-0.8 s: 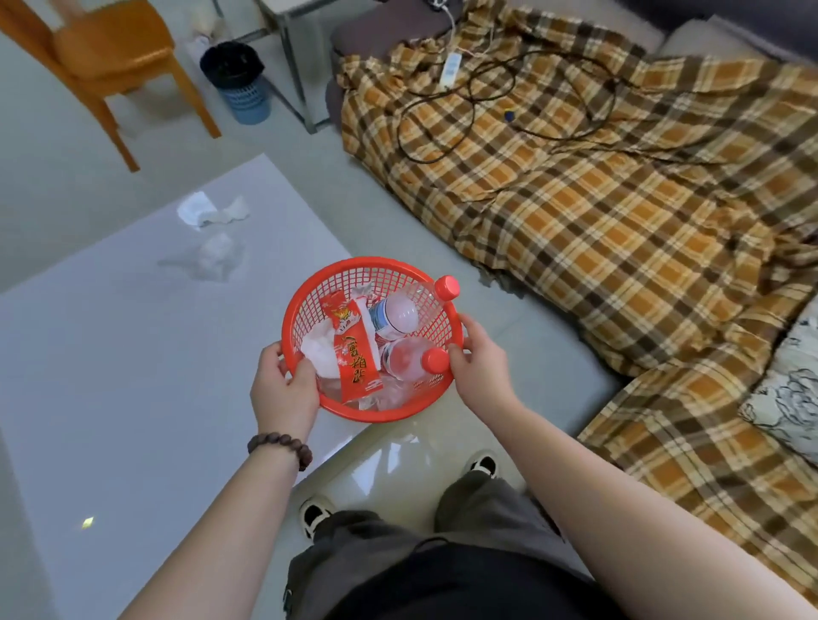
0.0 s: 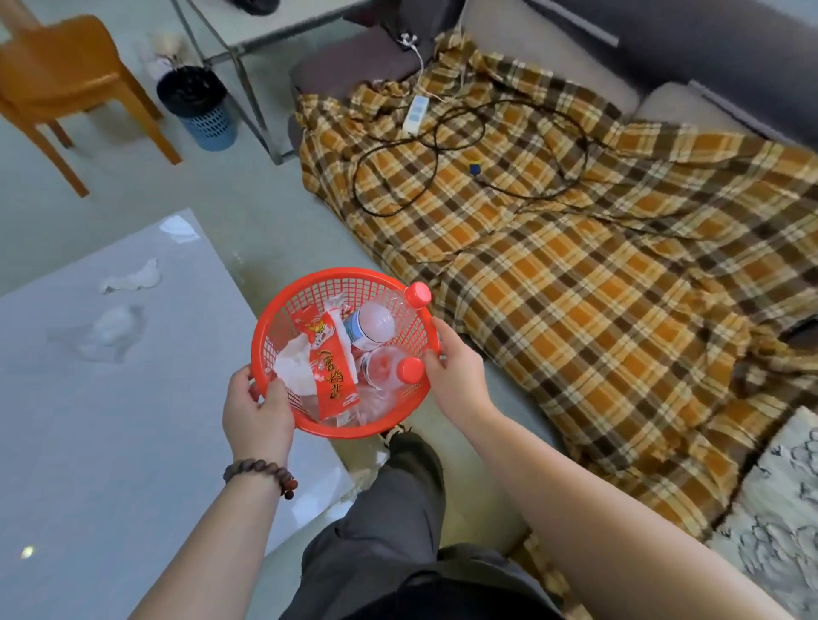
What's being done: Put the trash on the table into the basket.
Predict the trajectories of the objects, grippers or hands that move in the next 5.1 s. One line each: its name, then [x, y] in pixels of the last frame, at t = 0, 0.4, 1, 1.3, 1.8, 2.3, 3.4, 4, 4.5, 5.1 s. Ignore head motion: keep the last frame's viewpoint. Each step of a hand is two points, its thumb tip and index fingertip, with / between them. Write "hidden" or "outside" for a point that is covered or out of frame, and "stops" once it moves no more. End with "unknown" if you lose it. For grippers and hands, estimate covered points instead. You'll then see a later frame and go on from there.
red plastic basket with trash: [345, 353] [278, 228] [160, 191] [125, 211] [103, 293] [89, 361] [23, 291] [42, 322] [88, 344] [41, 317]
clear plastic bag: [110, 331] [110, 331] [110, 331] [110, 331] [110, 331] [105, 326] [28, 334] [105, 377] [142, 389] [101, 375]
crumpled white tissue: [133, 279] [133, 279] [133, 279] [133, 279] [133, 279] [133, 279] [133, 279] [133, 279] [131, 284] outside
left hand: [274, 373]/[269, 363] [219, 264]/[211, 257] [129, 228]/[122, 234] [122, 247]/[114, 258] [120, 326]/[118, 337] [112, 376]/[110, 394] [40, 313]/[28, 329] [66, 339]/[62, 361] [104, 353]/[97, 375] [55, 342]/[44, 361]
right hand: [431, 351]/[421, 314] [354, 206]/[331, 179] [205, 154]/[170, 146] [150, 170]/[111, 172] [98, 249]/[68, 264] [81, 303]/[46, 311] outside outside [146, 272]/[127, 291] outside

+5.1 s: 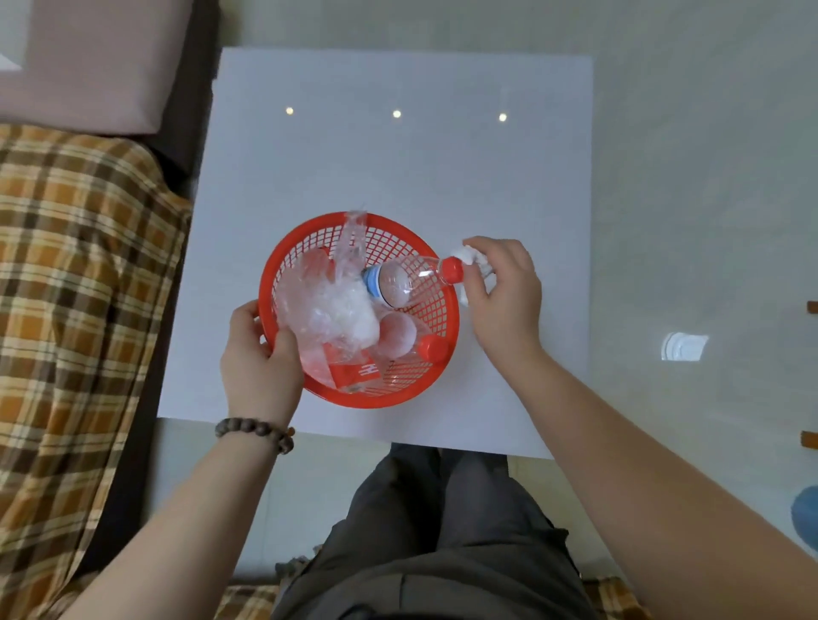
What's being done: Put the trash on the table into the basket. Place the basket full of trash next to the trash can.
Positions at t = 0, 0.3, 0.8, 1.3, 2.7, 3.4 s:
red plastic basket with trash: [359, 309] [379, 303] [411, 294] [580, 369] outside outside
clear plastic bag: [327, 308] [327, 298] [350, 293] [539, 358] outside outside
crumpled white tissue: [473, 271] [349, 252] [370, 283] [590, 373] outside outside
left hand: [279, 325]/[272, 305] [287, 302]/[282, 283] [313, 279]/[313, 260] [504, 316]/[514, 299] outside outside
right hand: [472, 258]/[466, 241] [368, 268]/[352, 242] [387, 261]/[388, 212] [655, 428]/[700, 402] outside outside

